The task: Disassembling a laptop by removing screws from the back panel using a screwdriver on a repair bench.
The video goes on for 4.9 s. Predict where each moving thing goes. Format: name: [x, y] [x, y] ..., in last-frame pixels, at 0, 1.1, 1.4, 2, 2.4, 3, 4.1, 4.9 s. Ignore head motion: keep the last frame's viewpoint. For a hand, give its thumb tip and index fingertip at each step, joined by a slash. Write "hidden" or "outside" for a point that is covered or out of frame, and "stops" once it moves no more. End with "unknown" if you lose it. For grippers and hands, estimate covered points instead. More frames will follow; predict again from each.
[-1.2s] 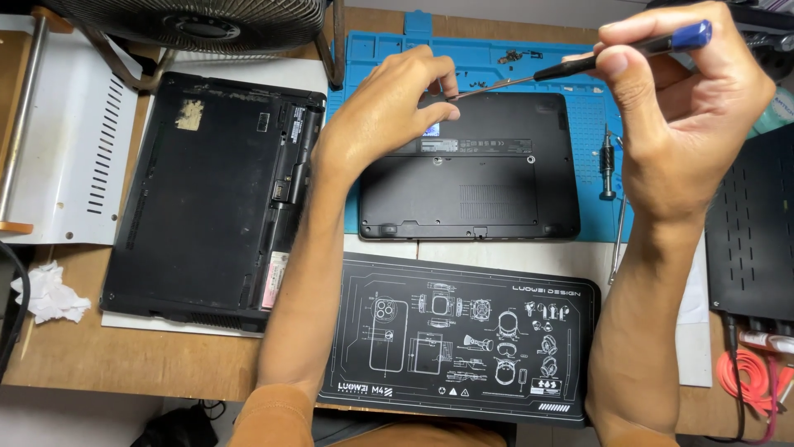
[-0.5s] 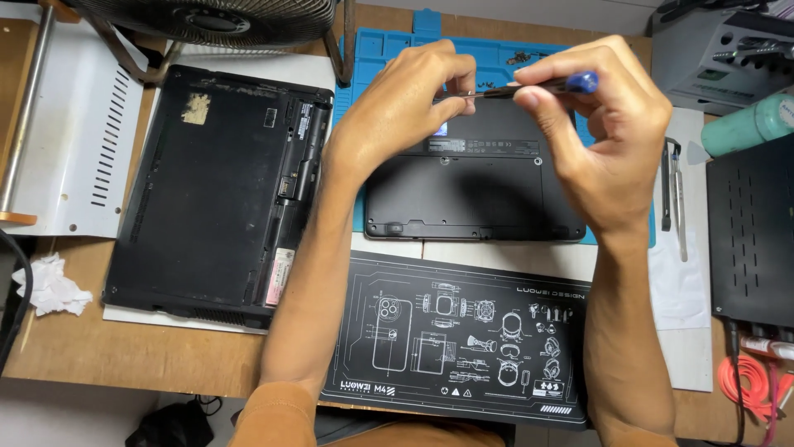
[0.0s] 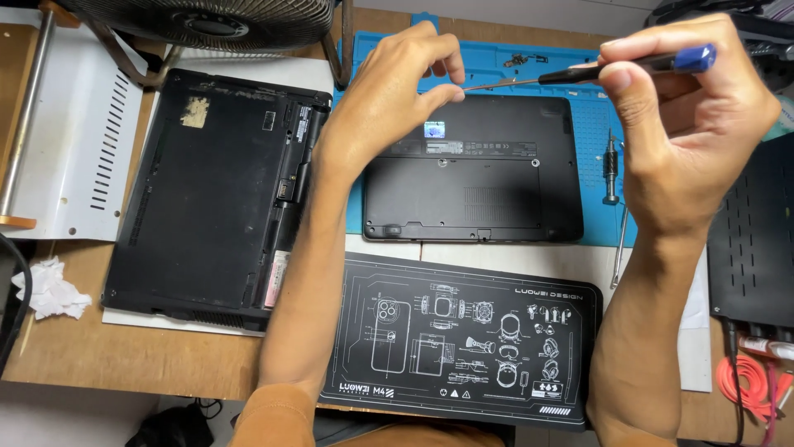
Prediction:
black screwdriver with blue cap: [583, 75] [617, 69] [621, 68] [623, 71] [626, 71] [629, 74] [649, 77] [641, 79]
left hand: [461, 97]/[455, 89] [464, 91]/[462, 94] [465, 92]/[466, 94] [464, 91]/[465, 93] [467, 93]/[465, 95] [474, 99]/[469, 102] [497, 131]/[489, 108] [494, 115]/[483, 117]
right hand: [611, 48]/[618, 51] [675, 46]/[685, 43] [677, 47]/[689, 41] [682, 48]/[690, 45] [686, 48]/[691, 43] [684, 48]/[694, 45] [700, 46]/[712, 46] [692, 44]/[705, 45]

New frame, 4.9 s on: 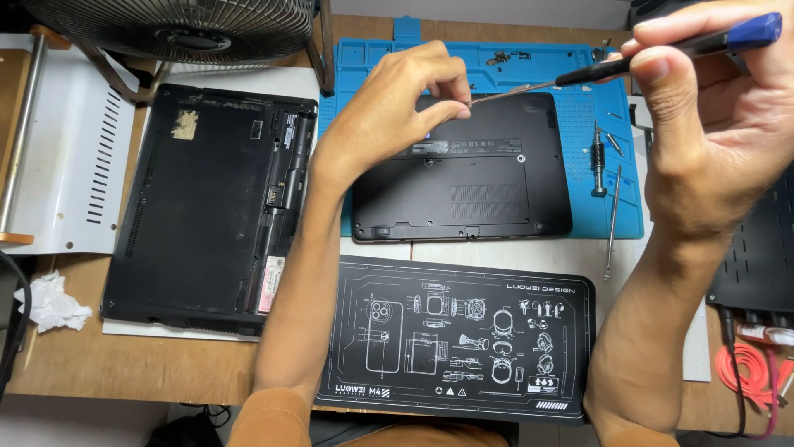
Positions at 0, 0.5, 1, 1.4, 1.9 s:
black screwdriver with blue cap: [603, 71] [533, 108] [561, 118] [588, 113] [593, 115]
left hand: [471, 113]/[459, 116] [455, 143]/[460, 127] [432, 119]/[434, 106] [438, 120]/[438, 108] [442, 121]/[442, 109]
right hand: [647, 34]/[661, 34] [542, 82]/[550, 81] [570, 102]/[569, 96] [604, 92]/[602, 87] [594, 89]/[620, 96]

